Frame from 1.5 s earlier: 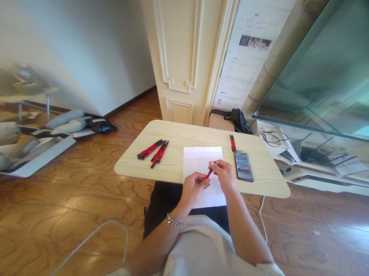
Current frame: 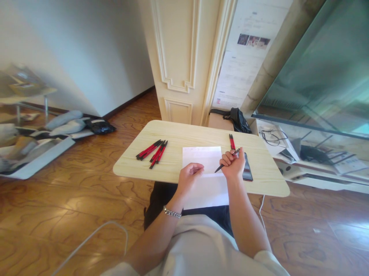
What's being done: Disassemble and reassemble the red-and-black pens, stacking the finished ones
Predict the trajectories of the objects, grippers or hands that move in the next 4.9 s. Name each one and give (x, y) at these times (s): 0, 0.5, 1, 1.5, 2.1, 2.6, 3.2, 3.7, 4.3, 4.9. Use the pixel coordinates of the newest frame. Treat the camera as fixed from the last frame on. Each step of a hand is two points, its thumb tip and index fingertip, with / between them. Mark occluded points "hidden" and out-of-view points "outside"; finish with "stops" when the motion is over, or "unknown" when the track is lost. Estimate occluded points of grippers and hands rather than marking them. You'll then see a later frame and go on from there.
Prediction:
red-and-black pen: (228, 161) (227, 159) (228, 153) (219, 147) (218, 148) (219, 148) (218, 149) (226, 146) (229, 153) (213, 159)
left hand: (204, 170)/(203, 167) (203, 164)/(204, 160) (205, 160)/(206, 157) (205, 159)/(205, 156) (205, 159)/(205, 155) (205, 159)/(205, 156) (205, 159)/(205, 156) (205, 159)/(205, 157) (205, 163)/(206, 158) (212, 160)/(214, 158)
right hand: (241, 147)/(232, 153) (240, 146)/(233, 151) (239, 139)/(231, 144) (215, 144)/(215, 147) (212, 149)/(211, 151) (213, 148)/(212, 150) (212, 149)/(211, 150) (221, 142)/(219, 145) (245, 143)/(231, 151) (229, 158)/(226, 159)

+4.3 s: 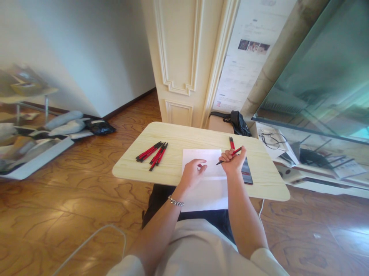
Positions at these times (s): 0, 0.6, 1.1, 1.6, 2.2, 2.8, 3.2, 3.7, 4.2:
red-and-black pen: (229, 156) (214, 162) (219, 162) (243, 142) (236, 145) stops
red-and-black pen: (162, 154) (162, 154) (162, 154) (162, 154) (162, 154) (162, 154) (161, 154) (162, 155) (179, 155)
left hand: (206, 166)/(206, 162) (212, 163)/(215, 161) (220, 159)/(217, 160) (215, 169)/(214, 166) (214, 172)/(213, 170) (201, 167)/(201, 165) (162, 161)/(162, 161) (162, 160)/(160, 162) (175, 163)/(175, 167)
right hand: (246, 147)/(232, 154) (230, 162)/(227, 162) (221, 169)/(219, 165) (241, 146)/(242, 146) (235, 148)/(237, 150) (234, 149)/(237, 150) (236, 143)/(238, 146) (225, 152)/(224, 153) (198, 161)/(195, 160)

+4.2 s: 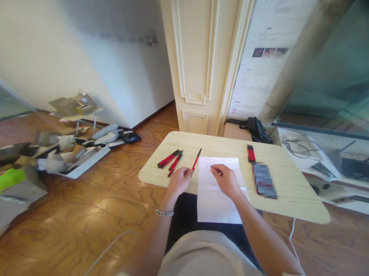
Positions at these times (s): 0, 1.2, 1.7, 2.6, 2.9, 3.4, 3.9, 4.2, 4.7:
red-and-black pen: (195, 162) (223, 178) (223, 178) (223, 176) (223, 183) (223, 186) stops
left hand: (192, 170)/(192, 174) (204, 175)/(204, 175) (203, 175)/(203, 175) (226, 179)/(226, 186) (224, 179)/(227, 187) (225, 181)/(229, 187) (225, 181)/(227, 181) stops
right hand: (214, 169)/(211, 168) (231, 174)/(229, 176) (217, 171)/(224, 172) (226, 166)/(221, 171) (230, 167)/(222, 168) (227, 169)/(224, 169) stops

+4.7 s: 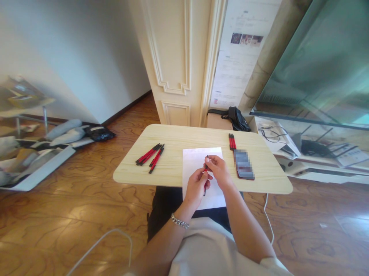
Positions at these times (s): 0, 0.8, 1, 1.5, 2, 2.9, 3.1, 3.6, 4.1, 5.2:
red-and-black pen: (205, 177) (204, 181) (200, 184) (198, 184) (200, 186) (201, 187) (201, 186) (204, 181) (205, 182) (206, 176)
black pen tip section: hidden (207, 159) (209, 151) (200, 163) stops
thin ink refill: hidden hidden (202, 165) (197, 166) (203, 163) (211, 159) (209, 161) stops
left hand: (208, 172)/(210, 171) (207, 173)/(209, 170) (203, 175)/(204, 172) (199, 173)/(200, 171) (202, 175)/(203, 173) (204, 176)/(205, 173) (204, 176)/(205, 171) (206, 170)/(204, 172) (206, 170)/(203, 174) (204, 169)/(205, 169)
right hand: (208, 160)/(206, 160) (210, 154)/(207, 152) (209, 148)/(206, 149) (202, 157)/(201, 161) (204, 157)/(207, 162) (210, 157)/(211, 161) (208, 160)/(209, 162) (209, 165)/(203, 167) (209, 167)/(202, 169) (211, 171)/(210, 170)

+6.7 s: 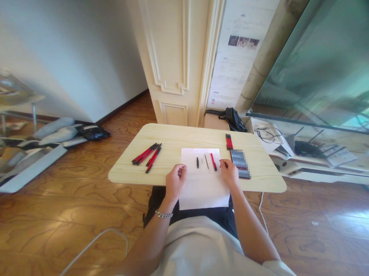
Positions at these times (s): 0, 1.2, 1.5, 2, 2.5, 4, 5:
red-and-black pen: (213, 162) (198, 167) (195, 168) (197, 169) (198, 168) (199, 171) (199, 172)
thin ink refill: (206, 162) (206, 162) (207, 161) (207, 162) (207, 162) (209, 154) (203, 161)
left hand: (186, 168)/(186, 168) (201, 168)/(201, 164) (198, 169)/(197, 167) (199, 170)/(199, 168) (201, 171)/(201, 168) (203, 174)/(204, 171) (203, 175)/(204, 171)
right hand: (223, 162)/(220, 161) (209, 157)/(206, 158) (209, 162)/(207, 162) (211, 162)/(210, 163) (211, 157)/(208, 157) (209, 151)/(208, 150) (204, 162)/(203, 163)

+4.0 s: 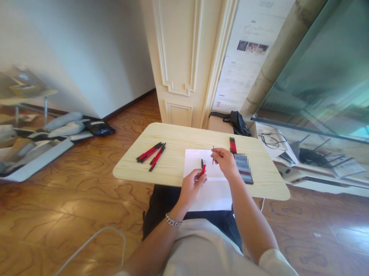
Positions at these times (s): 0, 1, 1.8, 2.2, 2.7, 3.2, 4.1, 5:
thin ink refill: (213, 156) (207, 163) (203, 161) (207, 162) (209, 163) (210, 163) (210, 163) (205, 161)
small pen spring: hidden hidden (206, 162) (212, 151) (213, 154) (213, 156) (213, 157) hidden
right hand: (213, 154)/(212, 152) (208, 164)/(206, 165) (207, 161)/(208, 162) (214, 153)/(211, 151) (216, 152)/(214, 151) (217, 152)/(215, 151) (216, 153)/(214, 153) (200, 163)/(204, 164)

